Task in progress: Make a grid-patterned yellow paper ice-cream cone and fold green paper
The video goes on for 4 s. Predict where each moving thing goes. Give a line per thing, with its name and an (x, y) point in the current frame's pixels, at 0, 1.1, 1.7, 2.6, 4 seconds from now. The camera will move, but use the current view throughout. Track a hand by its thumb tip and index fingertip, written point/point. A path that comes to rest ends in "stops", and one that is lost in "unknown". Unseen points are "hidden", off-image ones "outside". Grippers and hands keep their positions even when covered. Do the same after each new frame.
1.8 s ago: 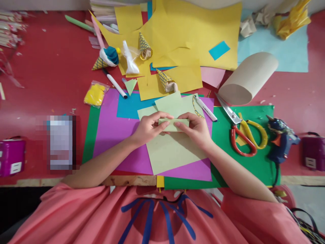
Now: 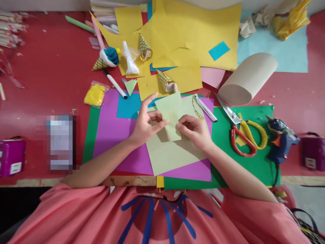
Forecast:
small light green folding paper: (172, 127) (170, 127) (174, 123) (176, 119) (176, 114)
left hand: (170, 125)/(158, 93) (163, 115)/(162, 107) (168, 119)/(166, 116) (171, 124)/(161, 131) (170, 124)/(164, 128)
right hand: (176, 124)/(179, 128) (175, 126)/(178, 130) (179, 123)/(182, 127) (181, 120)/(184, 125) (182, 117)/(186, 125)

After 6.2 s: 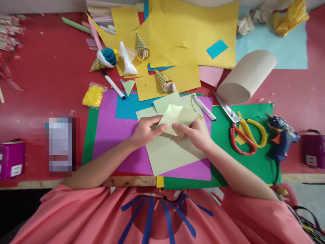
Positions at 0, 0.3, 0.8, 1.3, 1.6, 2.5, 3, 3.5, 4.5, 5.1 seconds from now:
small light green folding paper: (175, 119) (178, 123) (177, 126) (175, 131) (171, 130) (174, 122) (178, 119) (174, 115) (172, 113) (174, 116)
left hand: (169, 125)/(168, 123) (169, 126)/(173, 123) (163, 125)/(174, 123) (169, 129)/(172, 127) (164, 122)/(167, 121) (171, 123)/(168, 126) (172, 119)/(169, 124) (172, 115)/(168, 121) (172, 118)/(170, 115) (172, 119)/(170, 116)
right hand: (174, 124)/(175, 130) (176, 122)/(172, 124) (182, 119)/(177, 118) (173, 126)/(172, 127) (173, 125)/(174, 128) (179, 119)/(185, 126) (178, 120)/(184, 123) (180, 122)/(172, 119) (179, 123)/(171, 115) (173, 120)/(176, 124)

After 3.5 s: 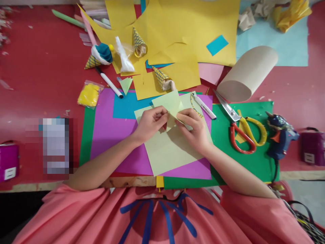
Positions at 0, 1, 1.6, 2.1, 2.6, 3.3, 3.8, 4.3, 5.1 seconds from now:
small light green folding paper: (173, 115) (171, 112) (173, 116) (172, 121) (174, 117) (180, 122) (182, 121) (179, 122) (176, 121)
left hand: (172, 114)/(167, 121) (172, 118)/(170, 114) (171, 118)/(170, 116) (172, 116)/(167, 120) (174, 119)/(169, 122) (173, 121)/(174, 117) (173, 118)/(176, 114) (164, 114)/(170, 115) (170, 118)/(172, 114)
right hand: (180, 122)/(171, 118) (179, 122)/(170, 114) (173, 120)/(176, 124) (173, 123)/(174, 128) (175, 121)/(179, 127) (179, 120)/(179, 115) (182, 117)/(182, 113) (182, 120)/(175, 114) (178, 116)/(177, 116)

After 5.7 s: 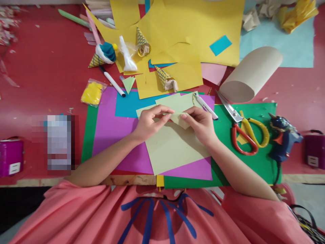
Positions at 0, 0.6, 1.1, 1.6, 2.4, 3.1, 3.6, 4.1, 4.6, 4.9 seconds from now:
small light green folding paper: (179, 120) (182, 121) (180, 124) (178, 123) (179, 124) (173, 132) (175, 136) (175, 133) (172, 130) (177, 120)
left hand: (172, 115)/(174, 113) (173, 117)/(174, 115) (178, 125)/(173, 126) (175, 122)/(171, 126) (171, 118)/(168, 124) (172, 120)/(168, 126) (174, 124)/(170, 130) (173, 119)/(170, 126) (175, 119)/(173, 114) (176, 123)/(174, 120)
right hand: (181, 115)/(182, 119) (185, 113)/(185, 118) (179, 119)/(179, 121) (180, 117)/(179, 119) (184, 113)/(178, 117) (177, 125)/(176, 122) (177, 126)/(177, 126) (179, 122)/(176, 125) (178, 122)/(178, 124) (179, 122)/(178, 123)

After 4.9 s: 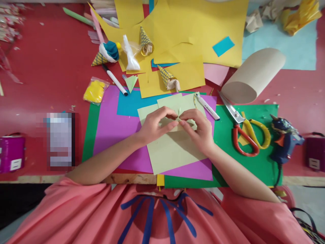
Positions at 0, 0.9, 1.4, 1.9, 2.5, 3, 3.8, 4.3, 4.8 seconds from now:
small light green folding paper: (179, 119) (177, 114) (178, 114) (178, 116) (179, 116) (177, 116) (178, 119) (178, 116) (179, 111)
left hand: (179, 122)/(176, 119) (177, 121)/(180, 118) (174, 118)/(176, 117) (175, 119)/(178, 117) (174, 115)/(173, 114) (176, 120)/(172, 118) (178, 124)/(172, 125) (177, 121)/(172, 124) (176, 118)/(172, 118)
right hand: (181, 121)/(180, 122) (180, 125)/(179, 114) (178, 121)/(178, 111) (180, 120)/(177, 112) (179, 120)/(181, 107) (179, 122)/(181, 109) (179, 122)/(183, 109) (178, 122)/(182, 118) (181, 119)/(182, 117)

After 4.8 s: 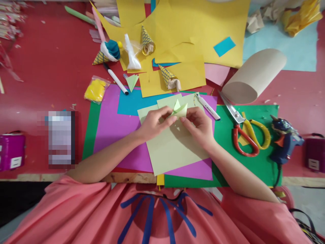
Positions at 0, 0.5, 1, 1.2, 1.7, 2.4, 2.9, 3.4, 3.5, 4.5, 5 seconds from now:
small light green folding paper: (179, 110) (176, 114) (177, 117) (177, 116) (177, 115) (176, 117) (174, 120) (176, 126) (176, 122) stops
left hand: (177, 117)/(172, 118) (177, 115)/(174, 114) (176, 118)/(178, 117) (175, 118)/(179, 119) (173, 117)/(179, 109) (177, 118)/(176, 100) (174, 116)/(169, 110) (178, 121)/(174, 123) (176, 118)/(172, 119) (177, 118)/(171, 122) (175, 119)/(172, 124)
right hand: (181, 118)/(183, 117) (183, 117)/(184, 113) (185, 118)/(186, 117) (185, 119)/(186, 119) (184, 115)/(184, 121) (183, 116)/(185, 125) (181, 117)/(181, 122) (180, 120)/(181, 125) (177, 121)/(180, 123) (176, 121)/(180, 124) (182, 116)/(181, 121)

